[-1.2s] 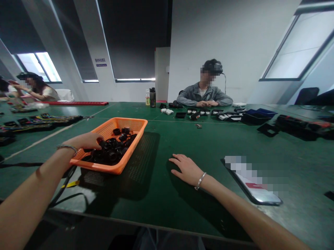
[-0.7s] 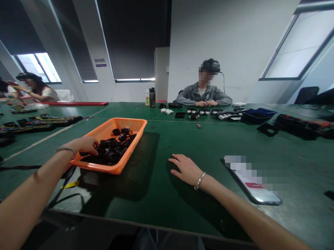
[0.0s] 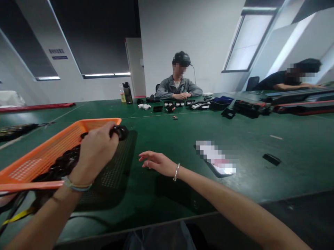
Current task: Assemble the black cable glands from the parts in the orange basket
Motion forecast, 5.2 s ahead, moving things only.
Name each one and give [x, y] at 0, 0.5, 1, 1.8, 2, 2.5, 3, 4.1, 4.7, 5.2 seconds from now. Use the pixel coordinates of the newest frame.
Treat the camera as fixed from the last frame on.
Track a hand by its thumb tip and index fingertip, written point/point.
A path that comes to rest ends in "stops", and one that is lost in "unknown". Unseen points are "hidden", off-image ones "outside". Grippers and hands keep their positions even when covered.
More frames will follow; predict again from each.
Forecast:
black cable gland: [120, 133] [150, 148] [153, 149] [151, 151] stops
left hand: [113, 131]/[114, 130] [151, 149]/[151, 145] [151, 154]/[149, 148] [148, 155]/[148, 150] [148, 154]/[147, 152] stops
right hand: [143, 162]/[138, 157] [150, 147]/[151, 147] [156, 155]/[153, 142] [155, 157]/[152, 145] stops

